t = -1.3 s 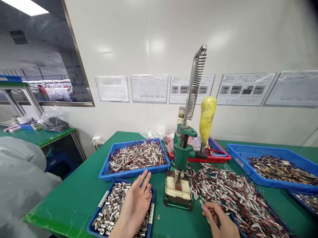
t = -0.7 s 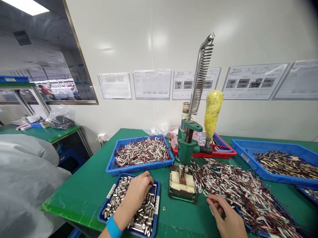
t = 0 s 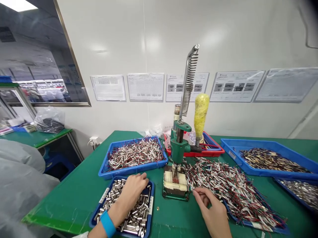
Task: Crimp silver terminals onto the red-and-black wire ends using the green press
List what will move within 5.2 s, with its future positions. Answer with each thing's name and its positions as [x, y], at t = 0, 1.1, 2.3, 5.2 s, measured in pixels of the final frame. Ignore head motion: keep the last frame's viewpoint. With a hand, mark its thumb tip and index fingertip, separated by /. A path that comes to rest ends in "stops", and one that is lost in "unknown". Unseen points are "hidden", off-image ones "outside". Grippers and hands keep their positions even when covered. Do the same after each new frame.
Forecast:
red-and-black wire with white sleeve: [193, 190] [176, 171] [177, 171] hidden
left hand: [141, 184]/[144, 187] [174, 162]/[169, 163] [176, 168]/[176, 165] [149, 187]/[149, 191]
right hand: [194, 192]/[195, 194] [176, 175]/[176, 182] [194, 168]/[190, 169] [199, 202]/[200, 207]

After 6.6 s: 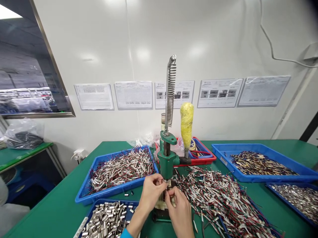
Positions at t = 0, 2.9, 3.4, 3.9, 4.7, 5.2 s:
red-and-black wire with white sleeve: hidden [184, 211] [166, 189] [167, 188] [164, 191] [167, 191]
silver terminal: hidden hidden [147, 198] [166, 181] [164, 182] [167, 184]
left hand: [170, 181]/[167, 186] [127, 212]/[131, 214] [149, 197]/[146, 201] [167, 183]/[164, 184] [158, 189]/[156, 179] [167, 182]/[167, 185]
right hand: [167, 191]/[169, 200] [187, 214]/[188, 214] [165, 187]/[169, 199] [166, 191]/[169, 200] [205, 128]/[188, 134] [202, 174]/[194, 165]

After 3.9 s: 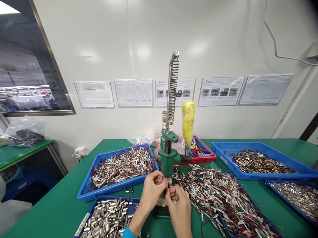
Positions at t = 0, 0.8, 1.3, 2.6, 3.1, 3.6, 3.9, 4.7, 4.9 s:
red-and-black wire with white sleeve: hidden hidden hidden [180, 218] [179, 209] [173, 203] [172, 193] [167, 187] [168, 186]
silver terminal: hidden hidden hidden hidden hidden hidden [138, 206] [165, 180] [167, 179]
left hand: [167, 181]/[165, 182] [159, 187]/[156, 177] [168, 180]/[168, 183] [126, 202]/[131, 202] [130, 208]/[135, 214] [132, 216]/[137, 216] [138, 205]/[141, 208] [163, 180]/[162, 173] [165, 180]/[164, 172]
right hand: [167, 189]/[170, 198] [206, 127]/[189, 133] [203, 172]/[195, 164] [177, 213]/[174, 209] [178, 209]/[178, 216] [174, 204]/[174, 207] [172, 193]/[172, 197] [167, 190]/[169, 198] [168, 189]/[170, 198]

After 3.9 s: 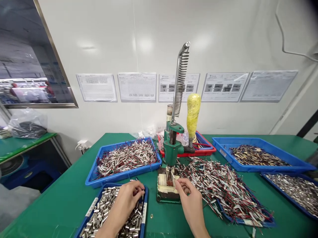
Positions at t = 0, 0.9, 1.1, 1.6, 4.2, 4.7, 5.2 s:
red-and-black wire with white sleeve: [174, 180] [169, 176] [170, 175] [171, 176] [163, 195] hidden hidden
silver terminal: [143, 191] [169, 168] [170, 168] [172, 170] [160, 187] hidden hidden
left hand: [143, 190]/[146, 193] [167, 169]/[166, 163] [169, 168]/[168, 162] [170, 171]/[171, 167] [159, 181]/[162, 188] [114, 176]/[114, 169] [132, 197]/[137, 195]
right hand: [175, 180]/[175, 184] [170, 178]/[172, 185] [170, 178]/[172, 185] [170, 178]/[172, 185] [186, 188]/[184, 179] unknown

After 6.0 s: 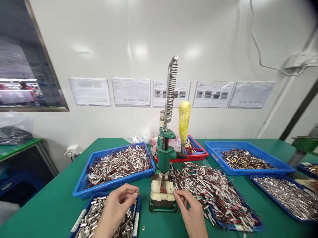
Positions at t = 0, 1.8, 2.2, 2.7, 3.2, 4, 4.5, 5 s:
red-and-black wire with white sleeve: [173, 192] hidden [163, 180] [164, 183] [164, 184] [163, 181] stops
silver terminal: [137, 192] [151, 180] [159, 173] [162, 176] stops
left hand: [141, 192]/[139, 192] [151, 180]/[151, 178] [159, 172]/[161, 172] [163, 174]/[163, 179] [164, 176]/[162, 178] [163, 177]/[162, 180] [163, 172]/[162, 174] [162, 172]/[162, 176]
right hand: [176, 193]/[174, 197] [159, 181]/[159, 187] [162, 183]/[165, 193] [163, 184]/[165, 194] [164, 185]/[164, 192] [164, 183]/[167, 193] stops

